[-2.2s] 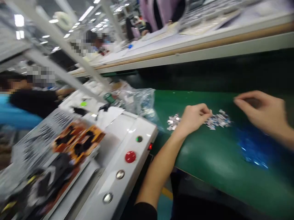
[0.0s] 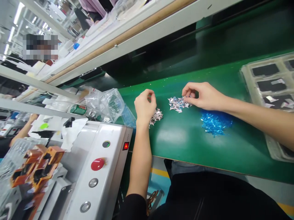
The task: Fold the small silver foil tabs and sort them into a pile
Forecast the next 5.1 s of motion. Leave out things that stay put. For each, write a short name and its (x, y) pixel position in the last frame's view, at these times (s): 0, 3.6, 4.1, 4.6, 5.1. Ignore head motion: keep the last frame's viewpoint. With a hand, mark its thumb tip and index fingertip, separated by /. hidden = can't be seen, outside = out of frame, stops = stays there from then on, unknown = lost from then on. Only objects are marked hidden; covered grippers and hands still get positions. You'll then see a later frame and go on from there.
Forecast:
left hand: (153, 95)/(156, 96) (178, 100)/(179, 106) (179, 100)/(180, 106) (177, 99)/(179, 101) (179, 101)/(180, 101)

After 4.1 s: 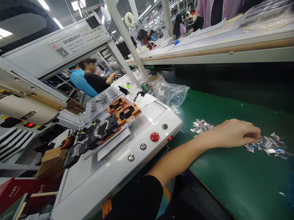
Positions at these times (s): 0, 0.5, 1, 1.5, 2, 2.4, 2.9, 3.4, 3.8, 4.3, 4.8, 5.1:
small silver foil tab: hidden hidden hidden hidden hidden hidden hidden hidden hidden hidden (216, 129) (228, 125)
left hand: (259, 140)/(254, 146) (255, 137)/(256, 141) (259, 141)/(261, 141) (260, 142)/(262, 143) (260, 143)/(258, 142) (248, 131)/(250, 130) (216, 131)/(215, 131) (213, 129)/(215, 131) (215, 131)/(218, 131) (214, 130)/(214, 130) (213, 131)/(214, 129) (226, 127)/(224, 127)

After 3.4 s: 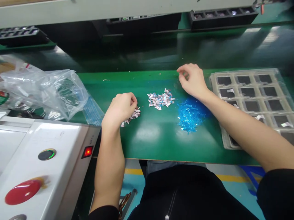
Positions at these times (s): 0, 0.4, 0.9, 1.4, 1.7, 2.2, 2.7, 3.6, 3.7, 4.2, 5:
small silver foil tab: hidden hidden hidden (136, 104) (139, 96) (155, 92) (159, 95) (160, 97) hidden hidden hidden
left hand: (133, 105)/(136, 106) (136, 106)/(139, 104) (136, 105)/(135, 106) (135, 106)/(135, 105) (138, 99)/(137, 99) (155, 96)/(154, 95) (160, 99)/(156, 96) (160, 100)/(157, 97) (154, 97)/(153, 95) (138, 110)/(136, 107) (143, 101)/(145, 102)
right hand: (176, 76)/(175, 74) (174, 80)/(174, 78) (174, 81)/(173, 79) (173, 80)/(176, 80) (172, 77)/(175, 77) (163, 87)/(165, 89) (163, 94)/(162, 95) (163, 98)/(156, 93) (163, 97)/(157, 92) (165, 94)/(161, 96) (171, 84)/(169, 79)

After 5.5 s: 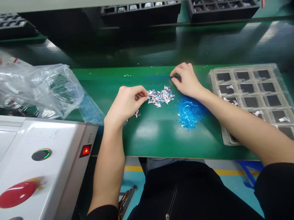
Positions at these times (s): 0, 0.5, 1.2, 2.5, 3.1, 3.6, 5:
small silver foil tab: (149, 97) (158, 93) (159, 93) hidden hidden hidden hidden
left hand: (147, 98)/(148, 99) (156, 96)/(154, 94) (158, 98)/(157, 91) (134, 84)/(133, 82) (137, 105)/(137, 106) (136, 99)/(139, 102) (158, 88)/(152, 90)
right hand: (170, 79)/(169, 77) (165, 83)/(166, 84) (162, 93)/(162, 95) (163, 91)/(162, 92) (171, 78)/(170, 74) (169, 80)/(168, 75) (163, 85)/(162, 87)

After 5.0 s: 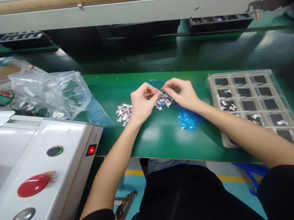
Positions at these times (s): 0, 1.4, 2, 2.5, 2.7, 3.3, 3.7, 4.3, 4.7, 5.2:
small silver foil tab: hidden hidden hidden (142, 103) (144, 100) (154, 95) (159, 97) (160, 97) hidden hidden
left hand: (160, 93)/(153, 94) (141, 91)/(141, 92) (140, 110)/(139, 111) (141, 103)/(139, 104) (144, 102)/(142, 102) (153, 97)/(149, 96) (156, 99)/(153, 98) (159, 100)/(156, 99) (147, 98)/(143, 97) (141, 116)/(138, 114)
right hand: (164, 90)/(163, 91) (163, 94)/(162, 94) (167, 88)/(162, 87) (170, 84)/(167, 79) (169, 84)/(168, 81) (163, 88)/(164, 89) (161, 94)/(160, 95) (162, 96)/(156, 93) (163, 94)/(159, 93) (165, 88)/(163, 90)

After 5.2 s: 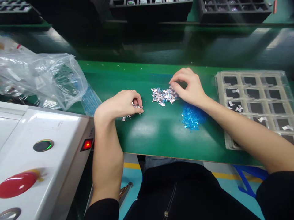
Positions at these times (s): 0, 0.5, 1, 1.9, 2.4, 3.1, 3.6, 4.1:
small silver foil tab: hidden hidden hidden (144, 103) (152, 96) (160, 94) stops
left hand: (142, 111)/(139, 108) (143, 111)/(139, 110) (141, 109)/(139, 109) (142, 101)/(140, 102) (150, 100)/(153, 87) (157, 103)/(164, 92) (158, 103)/(164, 93) (160, 101)/(163, 90)
right hand: (170, 83)/(167, 85) (175, 78)/(173, 72) (174, 79)/(171, 75) (173, 77)/(173, 80) (166, 88)/(165, 91) (164, 96)/(163, 98) (163, 97)/(162, 99) (163, 97)/(159, 95)

